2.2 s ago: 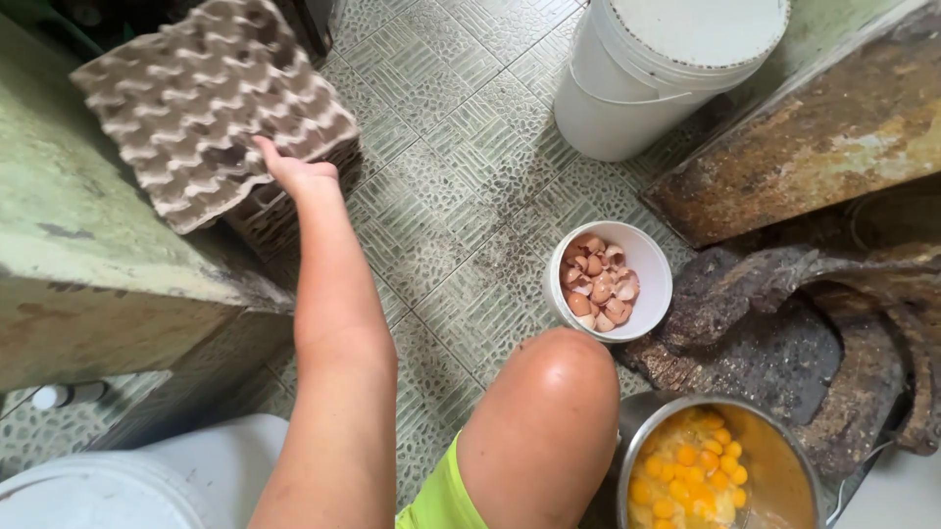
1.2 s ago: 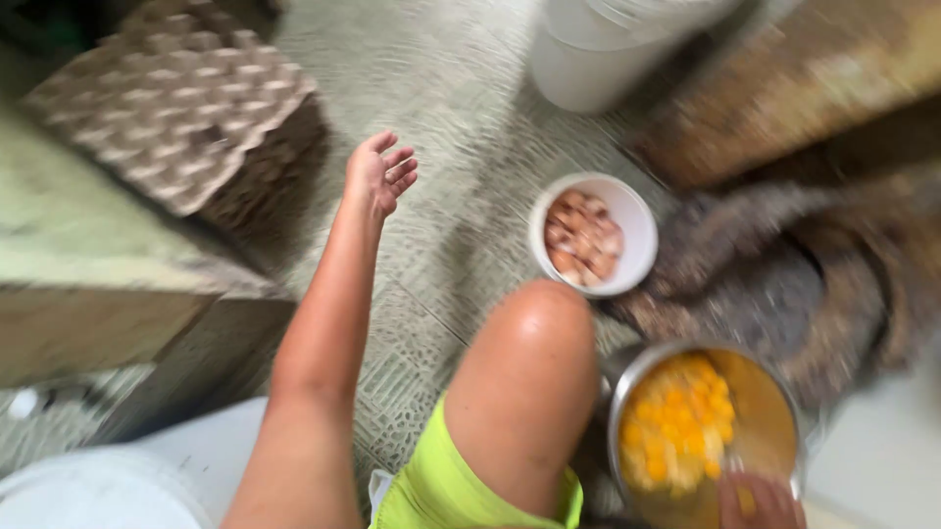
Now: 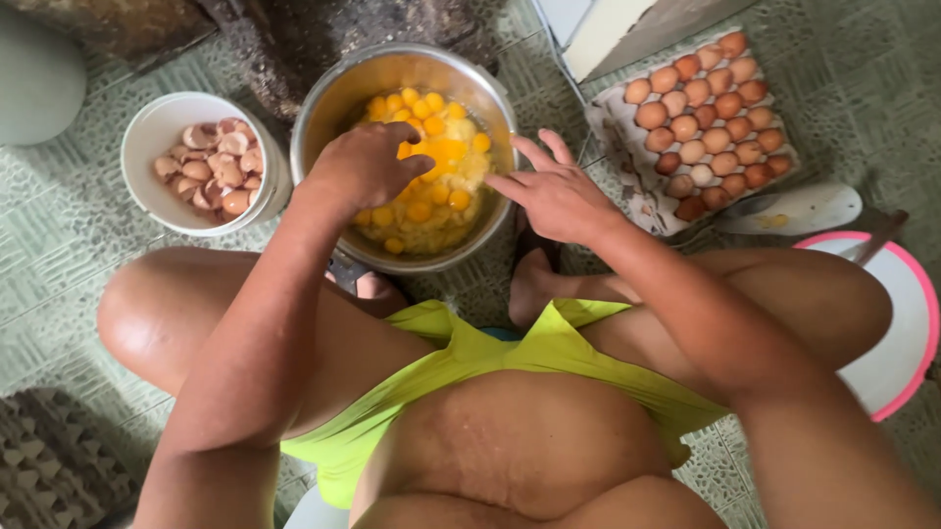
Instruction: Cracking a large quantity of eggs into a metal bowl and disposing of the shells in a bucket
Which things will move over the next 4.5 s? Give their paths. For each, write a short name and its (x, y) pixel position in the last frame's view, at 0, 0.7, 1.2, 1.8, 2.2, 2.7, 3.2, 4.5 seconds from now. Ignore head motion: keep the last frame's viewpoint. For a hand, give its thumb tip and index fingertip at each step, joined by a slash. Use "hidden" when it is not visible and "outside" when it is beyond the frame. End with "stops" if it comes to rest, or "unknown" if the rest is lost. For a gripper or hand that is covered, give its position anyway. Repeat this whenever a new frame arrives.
brown egg: (690, 209) (690, 209) (690, 209) (690, 209) (690, 209) (690, 209) (690, 209) (636, 115)
left hand: (429, 159)/(414, 140) (385, 156)/(370, 139) (407, 162)/(391, 143) (419, 177)/(405, 154) (418, 186)/(408, 163) (415, 187)/(406, 166) (433, 182)/(425, 157) (487, 143)/(491, 117)
right hand: (527, 195)/(494, 179) (519, 173)/(501, 180) (545, 195)/(510, 142) (493, 163)/(496, 135) (515, 176)/(501, 128) (575, 126)/(590, 93) (670, 126)/(682, 116) (630, 138)/(648, 97)

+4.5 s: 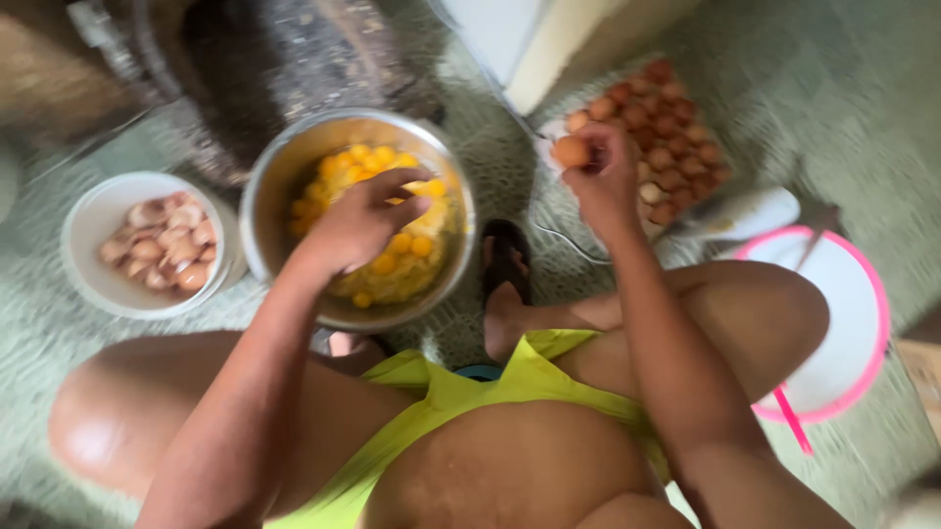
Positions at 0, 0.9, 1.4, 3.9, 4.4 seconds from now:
brown egg: (570, 151) (366, 211) (360, 219) hidden hidden
left hand: (428, 200)/(430, 172) (379, 217)/(363, 188) (365, 233)/(357, 203) unknown
right hand: (569, 172)/(579, 133) (372, 233)/(365, 185) (375, 230)/(352, 191) (629, 202)/(640, 198) (665, 169)/(678, 162)

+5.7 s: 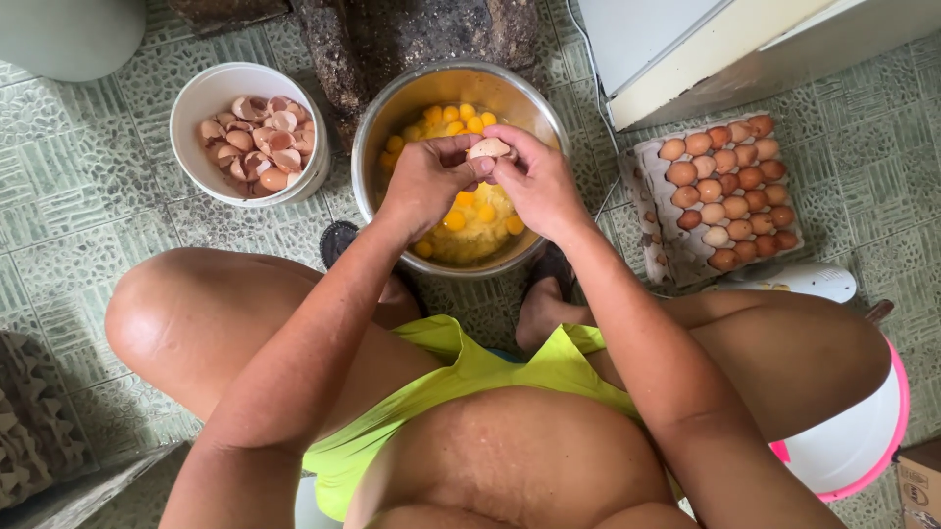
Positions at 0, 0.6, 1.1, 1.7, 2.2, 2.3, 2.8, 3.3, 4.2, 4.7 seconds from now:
light tan egg: (488, 148) (472, 149) (464, 144) (463, 156) (451, 172) (445, 164) hidden hidden hidden hidden
brown egg: (722, 259) (722, 259) (722, 259) (722, 259) (722, 259) (722, 259) (722, 259) (732, 235) (756, 178) (497, 146)
left hand: (497, 162)/(485, 140) (475, 160)/(473, 130) (445, 163)/(473, 152) (446, 160)/(483, 148) (456, 104)/(482, 128) (445, 91)/(480, 127) (337, 97)/(353, 118) (412, 80)/(381, 72) (528, 160)/(520, 151) (490, 146)/(496, 127)
right hand: (499, 158)/(487, 127) (519, 159)/(490, 141) (535, 149)/(504, 139) (539, 147)/(517, 140) (466, 155)/(457, 137) (469, 146)/(462, 131) (615, 151)/(605, 142) (734, 246)/(737, 250) (753, 187)/(764, 179) (498, 174)/(526, 112)

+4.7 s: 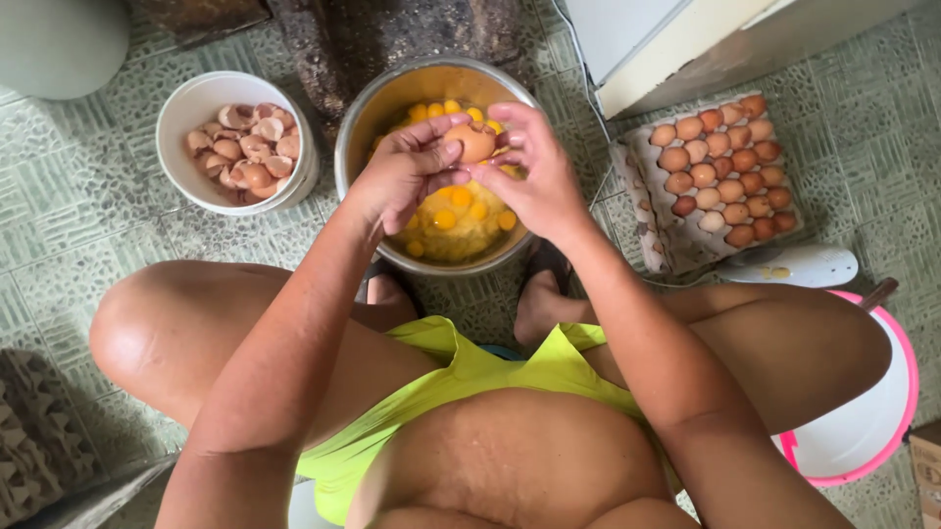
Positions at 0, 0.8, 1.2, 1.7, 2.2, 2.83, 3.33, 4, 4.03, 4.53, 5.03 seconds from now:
brown egg: (469, 143) (472, 144) (468, 142) (484, 147) (467, 150) (457, 141) (398, 164) (164, 139) (151, 138) (187, 130) (218, 124)
left hand: (462, 143)/(469, 122) (471, 158)/(460, 128) (454, 153)/(453, 128) (438, 149)/(444, 141) (420, 162)/(453, 143) (439, 177)/(445, 135) (429, 143)/(434, 133) unknown
right hand: (472, 171)/(496, 106) (466, 174)/(454, 120) (471, 168)/(446, 122) (479, 173)/(455, 142) (502, 146)/(462, 145) (465, 156)/(449, 138) (473, 159)/(470, 129) (604, 146)/(593, 129) (594, 146)/(583, 128) (238, 143)/(236, 135) (578, 125)/(587, 96)

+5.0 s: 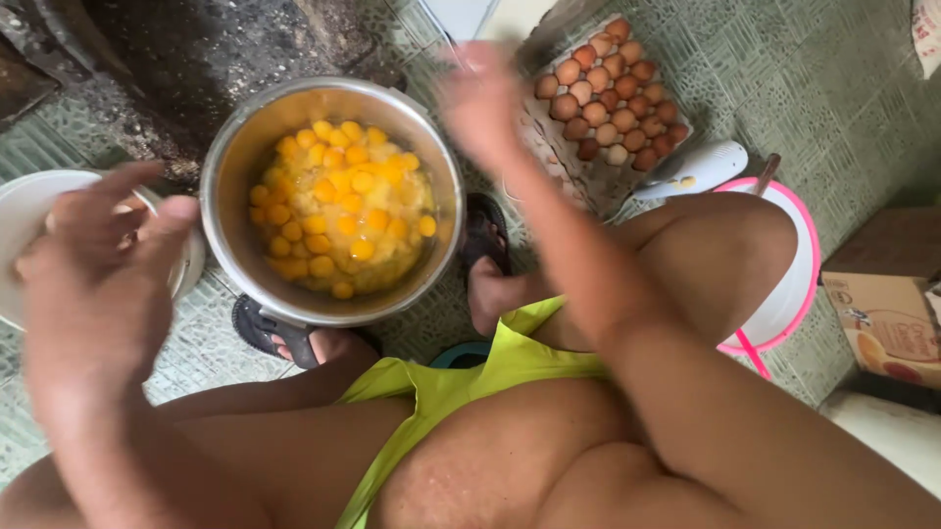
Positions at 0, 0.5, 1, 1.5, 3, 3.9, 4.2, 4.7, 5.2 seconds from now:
brown egg: (37, 224) (73, 203) stops
pale cream egg: (616, 154) (616, 154) (619, 140) (627, 109) (364, 183) (355, 168) (357, 169) (356, 192) (354, 185)
left hand: (189, 204)/(162, 166) (400, 178)/(376, 151) (424, 179)/(398, 157) (390, 185)/(373, 160) (338, 199)/(334, 175) (343, 178)/(349, 190) (310, 183)/(318, 175) (332, 199)/(337, 192) (342, 198)/(346, 216)
right hand: (453, 96)/(451, 63) (606, 143)/(629, 117) (618, 139)/(629, 135) (609, 110)/(629, 107) (383, 191)/(339, 173) (371, 151)/(353, 154) (381, 157)/(359, 159) (365, 211)/(339, 183) (364, 182)/(341, 184)

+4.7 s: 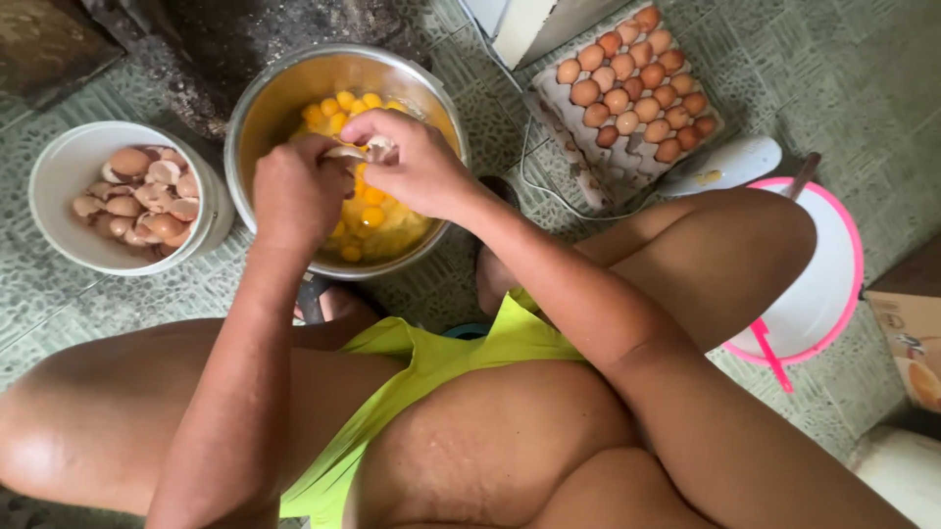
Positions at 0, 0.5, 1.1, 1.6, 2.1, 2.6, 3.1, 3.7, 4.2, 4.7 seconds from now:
pale cream egg: (363, 150) (357, 138) (356, 140) (353, 145) (345, 137) (349, 133) (355, 137) (311, 162) (324, 139) (333, 169)
left hand: (342, 158)/(348, 152) (347, 152)/(350, 170) (343, 160)/(346, 155) (326, 166)/(343, 157) (333, 157)/(331, 164) (322, 158)/(335, 152) (349, 165)/(345, 122) (302, 149)/(320, 112) (328, 146)/(329, 97) (328, 162)/(330, 147)
right hand: (367, 165)/(343, 135) (366, 135)/(341, 132) (359, 143)/(334, 142) (366, 143)/(331, 150) (326, 150)/(315, 145) (340, 148)/(325, 134) (366, 129)/(329, 135) (305, 154)/(277, 94) (340, 138)/(305, 80) (339, 156)/(338, 146)

